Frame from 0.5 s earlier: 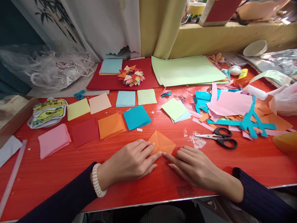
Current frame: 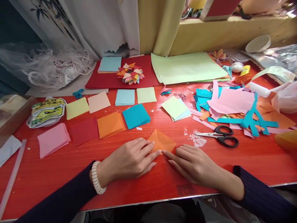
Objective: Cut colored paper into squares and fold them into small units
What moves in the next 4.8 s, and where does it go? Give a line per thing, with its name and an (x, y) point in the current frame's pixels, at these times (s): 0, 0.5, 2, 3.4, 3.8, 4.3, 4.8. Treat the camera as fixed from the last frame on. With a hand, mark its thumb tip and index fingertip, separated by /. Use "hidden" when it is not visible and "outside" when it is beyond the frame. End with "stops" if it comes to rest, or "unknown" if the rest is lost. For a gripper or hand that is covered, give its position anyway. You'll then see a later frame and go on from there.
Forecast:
left hand: (154, 162)/(160, 150) (157, 168)/(158, 152) (154, 156)/(163, 151) (156, 158)/(165, 154) (156, 160)/(165, 155) (157, 161)/(164, 155) (155, 158)/(165, 155)
right hand: (172, 162)/(164, 154) (173, 160)/(165, 151) (179, 158)/(171, 154) (166, 143)/(167, 143) (166, 143)/(169, 143) (170, 143)/(170, 142) (179, 150)/(167, 145)

